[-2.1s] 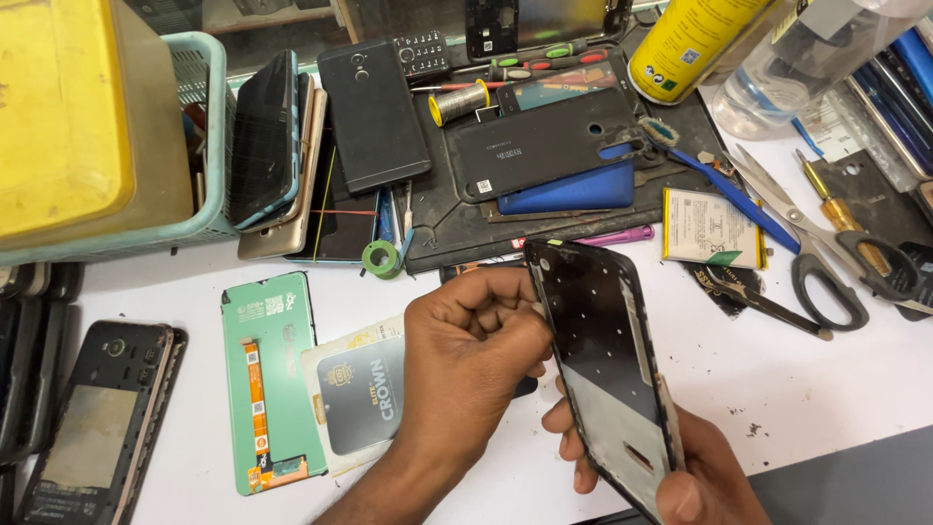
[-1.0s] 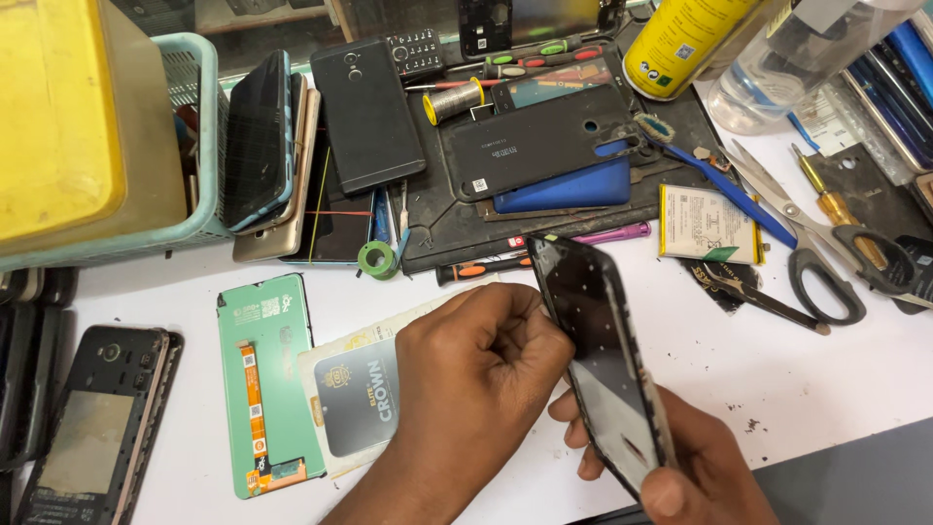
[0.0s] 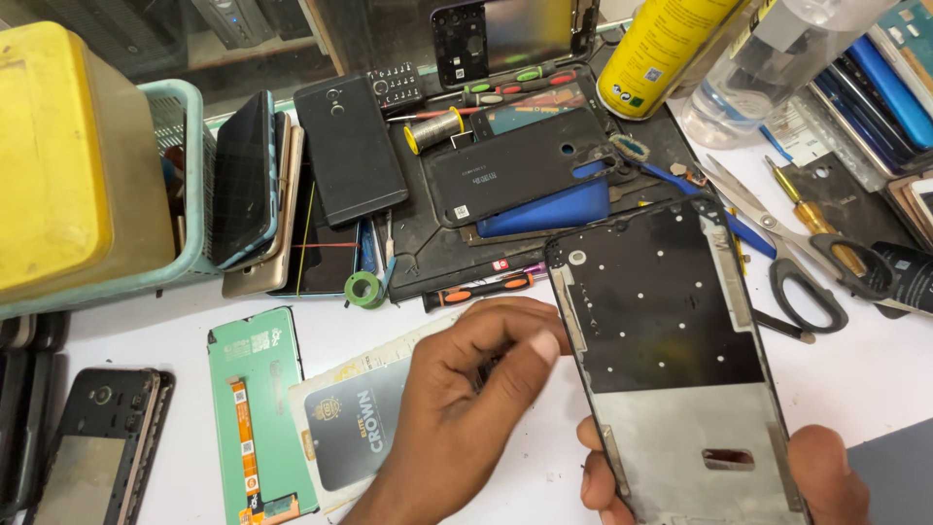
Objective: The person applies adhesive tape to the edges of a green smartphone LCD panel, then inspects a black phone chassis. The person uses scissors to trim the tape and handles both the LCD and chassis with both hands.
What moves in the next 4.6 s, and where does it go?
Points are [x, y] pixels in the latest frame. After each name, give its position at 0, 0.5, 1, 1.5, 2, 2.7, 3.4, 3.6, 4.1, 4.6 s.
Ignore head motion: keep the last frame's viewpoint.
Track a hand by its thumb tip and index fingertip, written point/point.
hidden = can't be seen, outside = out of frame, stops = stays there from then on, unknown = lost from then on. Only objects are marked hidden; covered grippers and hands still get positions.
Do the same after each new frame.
black and silver phone chassis: [671, 379] [680, 383] [649, 390] [646, 388] [568, 370] [580, 390] [581, 394] [583, 392] [575, 383] [593, 387]
left hand: [542, 348]/[567, 350] [582, 421]/[581, 394] [565, 372]/[566, 385] [592, 433]/[620, 362] [582, 384]/[595, 367] [589, 402]/[605, 374] [595, 407]/[611, 377] [596, 409]/[615, 364] [592, 399]/[606, 375] [602, 411]/[617, 355]
right hand: [790, 421]/[607, 394] [736, 404]/[595, 383] [697, 389]/[588, 375] [715, 380]/[618, 371] [696, 385]/[646, 353] [646, 370]/[640, 354] [649, 380]/[638, 367] [645, 360]/[631, 370] [644, 371]/[629, 358] [651, 358]/[633, 371]

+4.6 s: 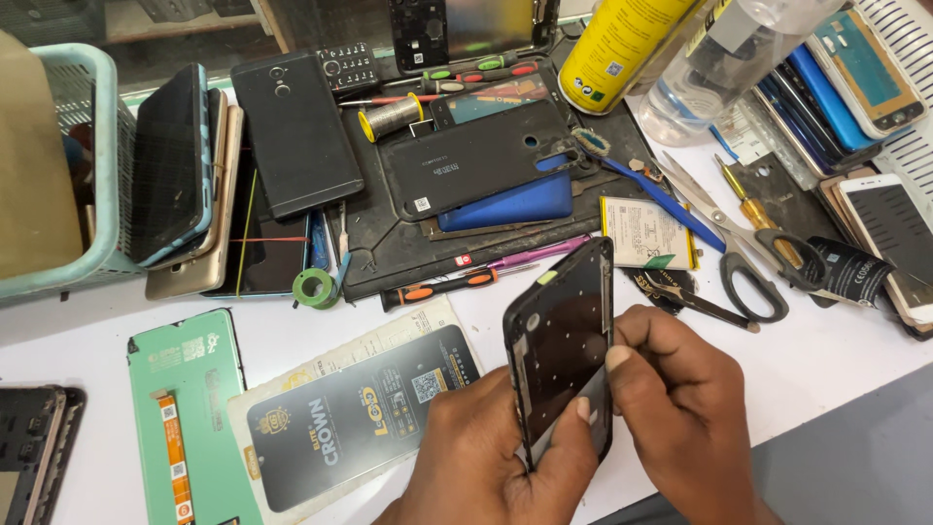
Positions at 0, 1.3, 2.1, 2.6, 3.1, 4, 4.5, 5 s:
black and silver phone chassis: [564, 386] [503, 356] [507, 361] [519, 367] [524, 366] [539, 380] [539, 379] [494, 335]
left hand: [578, 412]/[591, 354] [514, 359]/[528, 333] [520, 360]/[533, 344] [538, 377]/[552, 359] [537, 375]/[551, 358] [552, 391]/[569, 352] [552, 386]/[561, 344] [511, 349]/[521, 331]
right hand: [620, 354]/[602, 367] [639, 413]/[629, 385] [645, 356]/[614, 375] [614, 387]/[610, 373] [615, 387]/[606, 367] [666, 333]/[652, 367] [641, 332]/[634, 350] [650, 389]/[627, 419]

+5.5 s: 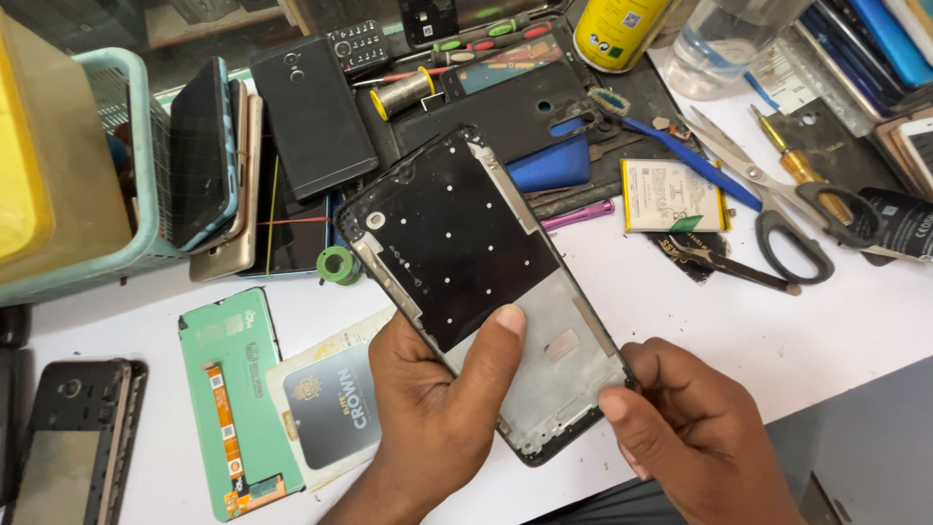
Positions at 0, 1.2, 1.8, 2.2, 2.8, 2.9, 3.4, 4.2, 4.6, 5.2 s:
black and silver phone chassis: [488, 296] [498, 288] [527, 297] [498, 267] [543, 186] [543, 189] [531, 226] [539, 248] stops
left hand: [507, 323]/[520, 307] [509, 318]/[518, 300] [529, 331]/[539, 304] [502, 291]/[513, 290] [464, 270]/[461, 225] [476, 283]/[475, 232] [431, 258]/[434, 226] [438, 260]/[442, 253] [461, 274]/[446, 239] [465, 287]/[446, 246]
right hand: [614, 393]/[623, 407] [649, 357]/[616, 362] [709, 272]/[551, 302] [597, 206]/[473, 266] [626, 157]/[503, 202] [625, 163]/[507, 200] [608, 189]/[489, 242] [621, 215]/[504, 253] [626, 211]/[511, 255] [632, 215]/[517, 253]

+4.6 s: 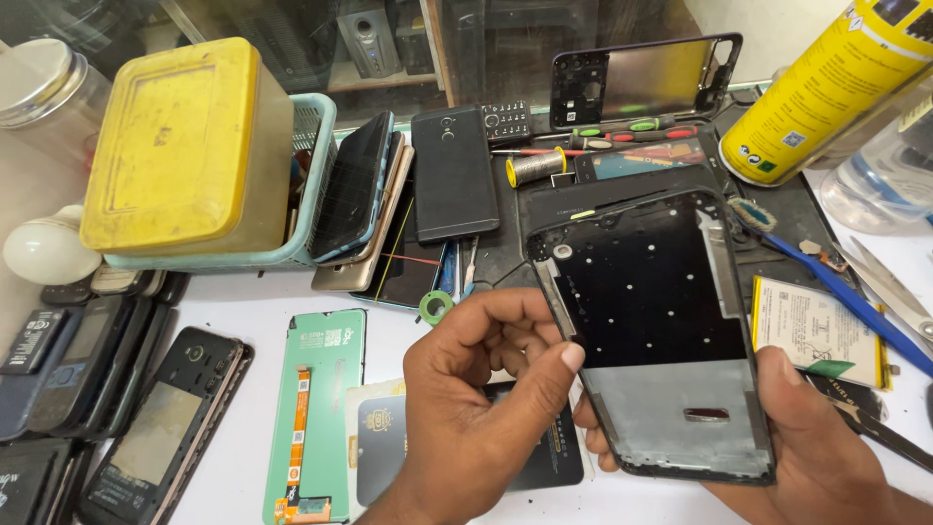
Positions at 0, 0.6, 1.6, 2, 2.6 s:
black and silver phone chassis: [659, 347] [660, 349] [636, 374] [625, 386] [623, 388]
left hand: [571, 356]/[561, 317] [571, 371]/[560, 324] [502, 323]/[501, 271] [488, 303]/[488, 288] [492, 305]/[487, 302]
right hand: [767, 338]/[617, 347] [774, 344]/[624, 347] [745, 337]/[602, 376] [723, 345]/[586, 392] [719, 354]/[588, 397]

